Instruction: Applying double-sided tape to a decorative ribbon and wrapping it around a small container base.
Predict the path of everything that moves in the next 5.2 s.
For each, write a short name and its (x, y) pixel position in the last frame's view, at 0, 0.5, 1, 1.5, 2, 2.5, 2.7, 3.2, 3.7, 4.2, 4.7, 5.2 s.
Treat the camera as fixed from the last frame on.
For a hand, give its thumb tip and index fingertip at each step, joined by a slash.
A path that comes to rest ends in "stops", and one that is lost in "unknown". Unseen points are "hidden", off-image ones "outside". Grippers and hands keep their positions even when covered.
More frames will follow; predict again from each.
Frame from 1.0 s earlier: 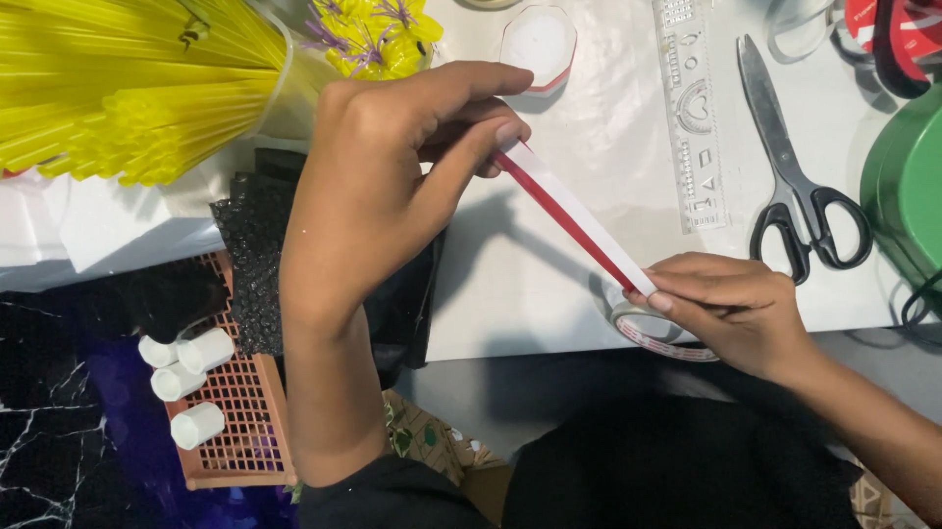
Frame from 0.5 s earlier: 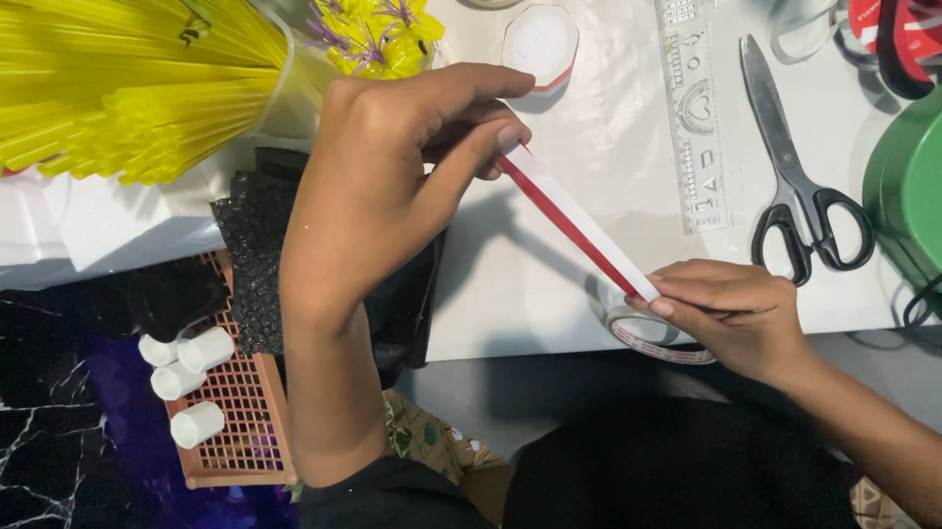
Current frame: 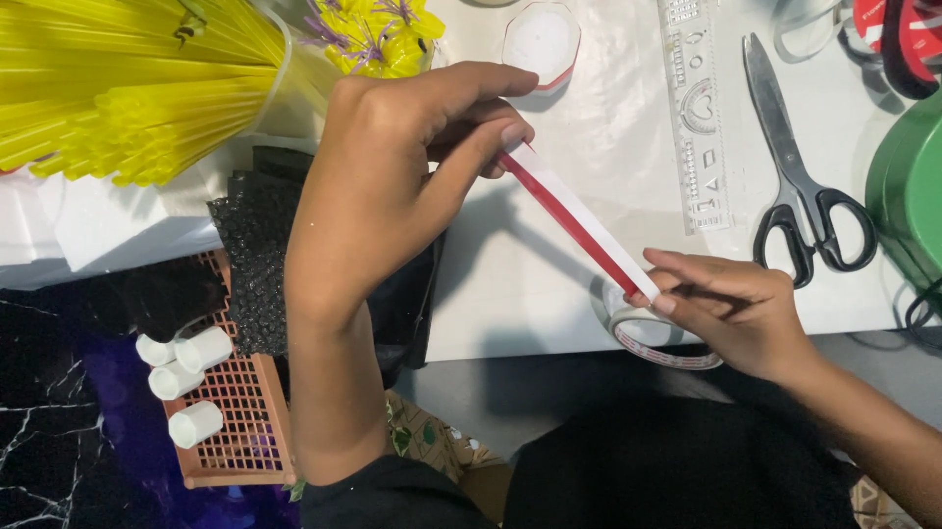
red satin ribbon: (568, 225) (570, 227) (566, 225) (563, 209) (509, 234) (516, 240) (496, 243) (525, 267) (530, 254) (542, 233) (560, 229) (582, 224)
roll of white double-sided tape: (667, 338) (669, 338) (675, 333) (729, 292) (705, 286) (681, 281) (672, 279) (685, 224) (700, 216) (713, 206) (734, 203) (748, 196)
black-handled scissors: (793, 176) (793, 176) (793, 176) (793, 176) (793, 176) (793, 176) (793, 176) (793, 176) (793, 176) (879, 322) (737, 388) (703, 297)
left hand: (521, 124)/(531, 94) (523, 124)/(535, 94) (510, 128)/(521, 92) (516, 213)/(512, 163) (629, 256)/(610, 262) (621, 257)/(606, 267) (608, 258)/(603, 257) (608, 252)/(602, 262) (618, 245)/(610, 253) (629, 237)/(622, 242) (653, 239)/(642, 242) (666, 238)/(655, 241)
right hand: (657, 311)/(652, 256) (658, 309)/(662, 229) (656, 288)/(653, 215) (677, 254)/(661, 158) (655, 270)/(627, 153) (648, 290)/(639, 182) (752, 295)/(642, 218) (713, 218)/(702, 173) (783, 261)/(847, 240) (829, 392)/(833, 368) (728, 484)/(695, 455) (707, 428)/(678, 413)

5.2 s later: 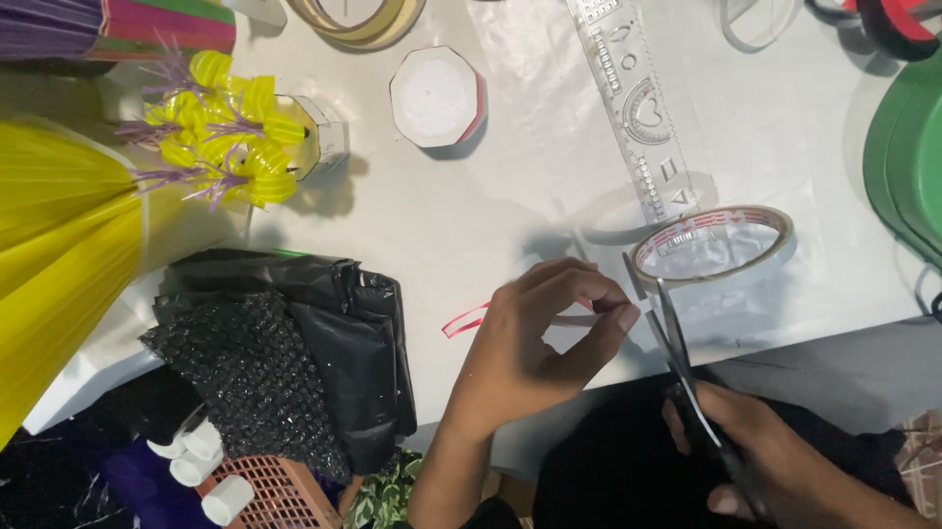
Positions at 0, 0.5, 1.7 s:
black-handled scissors: (683, 379) (671, 353) (662, 351)
right hand: (719, 494)/(690, 449) (706, 480)/(680, 429) (672, 435)/(673, 422)

